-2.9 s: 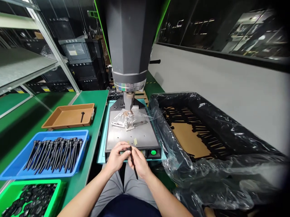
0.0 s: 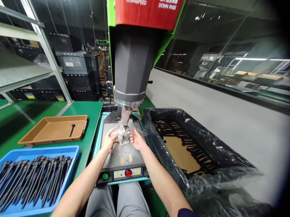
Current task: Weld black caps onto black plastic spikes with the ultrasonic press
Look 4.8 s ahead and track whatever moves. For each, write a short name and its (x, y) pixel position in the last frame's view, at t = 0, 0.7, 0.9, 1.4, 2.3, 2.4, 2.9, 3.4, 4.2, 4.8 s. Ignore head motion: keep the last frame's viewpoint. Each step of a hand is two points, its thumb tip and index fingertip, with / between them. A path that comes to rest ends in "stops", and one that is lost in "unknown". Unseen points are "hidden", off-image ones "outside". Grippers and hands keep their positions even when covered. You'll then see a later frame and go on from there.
black plastic spike with cap: (124, 133) (124, 133) (124, 133) (124, 133) (124, 133) (124, 133) (124, 133) (123, 135) (130, 156) (118, 179)
left hand: (119, 133)/(114, 129) (104, 170)/(98, 161) (103, 172)/(98, 162) (103, 174)/(98, 162) (114, 138)/(115, 140) (115, 135)/(117, 137) (119, 134)/(117, 132) (120, 131)/(117, 128) (114, 148)/(111, 145) (121, 184)/(121, 183)
right hand: (134, 127)/(132, 132) (150, 166)/(153, 158) (150, 170)/(154, 159) (149, 169)/(155, 159) (149, 170)/(155, 159) (149, 169)/(155, 158) (133, 151)/(130, 147) (124, 129)/(125, 125) (129, 158)/(130, 152) (117, 167)/(115, 166)

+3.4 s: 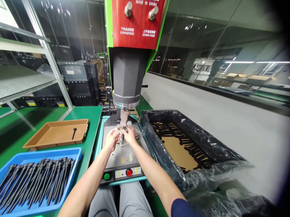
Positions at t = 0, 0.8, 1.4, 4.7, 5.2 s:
black plastic spike with cap: (123, 136) (130, 153) (120, 174) hidden hidden
black plastic spike: hidden hidden hidden (153, 185) (99, 204)
small black cap: hidden hidden hidden (54, 185) (89, 186)
left hand: (120, 131)/(118, 129) (115, 147)/(112, 145) (123, 177)/(123, 178) (52, 188)/(54, 182) (86, 188)/(86, 180)
right hand: (124, 130)/(125, 126) (129, 155)/(130, 150) (119, 162)/(117, 162) (145, 185)/(149, 192) (96, 208)/(100, 216)

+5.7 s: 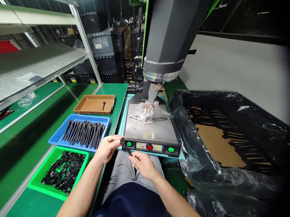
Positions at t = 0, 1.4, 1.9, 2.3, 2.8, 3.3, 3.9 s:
black plastic spike: (130, 154) (155, 132) (149, 124) (151, 114) stops
small black cap: (123, 142) (155, 121) (151, 113) (152, 107) stops
left hand: (121, 141)/(121, 139) (138, 118)/(138, 120) (147, 114)/(144, 108) (150, 111)/(142, 105) stops
right hand: (130, 157)/(133, 164) (153, 123)/(153, 119) (152, 114)/(150, 112) (153, 109)/(151, 106) (149, 106)/(149, 103) (149, 106)/(150, 105) (165, 105)/(164, 103)

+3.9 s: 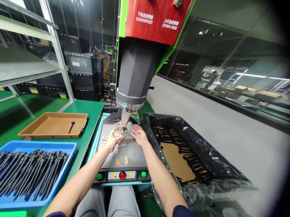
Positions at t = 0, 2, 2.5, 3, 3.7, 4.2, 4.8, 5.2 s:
left hand: (124, 136)/(115, 127) (98, 173)/(93, 162) (100, 170)/(93, 161) unknown
right hand: (136, 128)/(135, 126) (145, 171)/(149, 162) (145, 174)/(150, 161) (144, 174)/(151, 162) (144, 173)/(151, 162) (145, 172)/(149, 163) (124, 134)/(124, 128) (124, 129)/(124, 128)

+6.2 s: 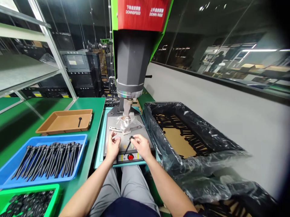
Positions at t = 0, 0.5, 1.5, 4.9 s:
black plastic spike: (129, 144) (119, 156) (113, 165) hidden
small black cap: (132, 138) (119, 155) (111, 152) hidden
left hand: (120, 138)/(115, 131) (118, 160)/(120, 157) (114, 167)/(114, 162) (118, 183)/(114, 182)
right hand: (132, 139)/(132, 139) (117, 160)/(116, 154) (109, 161)/(113, 161) unknown

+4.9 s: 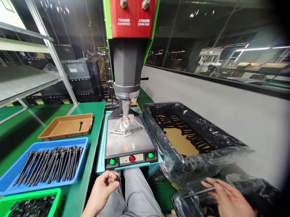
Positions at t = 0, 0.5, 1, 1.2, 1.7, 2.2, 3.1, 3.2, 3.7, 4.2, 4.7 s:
black plastic spike: hidden (132, 196) (127, 175) (124, 176) (131, 175) (135, 142) (127, 125) stops
small black cap: (118, 179) (125, 180) (124, 169) (124, 169) (127, 160) (135, 134) (127, 119) stops
left hand: (119, 183)/(115, 182) (125, 180)/(124, 176) (123, 171)/(122, 168) (122, 170)/(122, 168) (125, 163)/(126, 159) (125, 135)/(120, 128) (123, 122)/(121, 119) (123, 121)/(121, 118) (122, 121)/(121, 118) (121, 125)/(121, 119) (120, 125)/(119, 120)

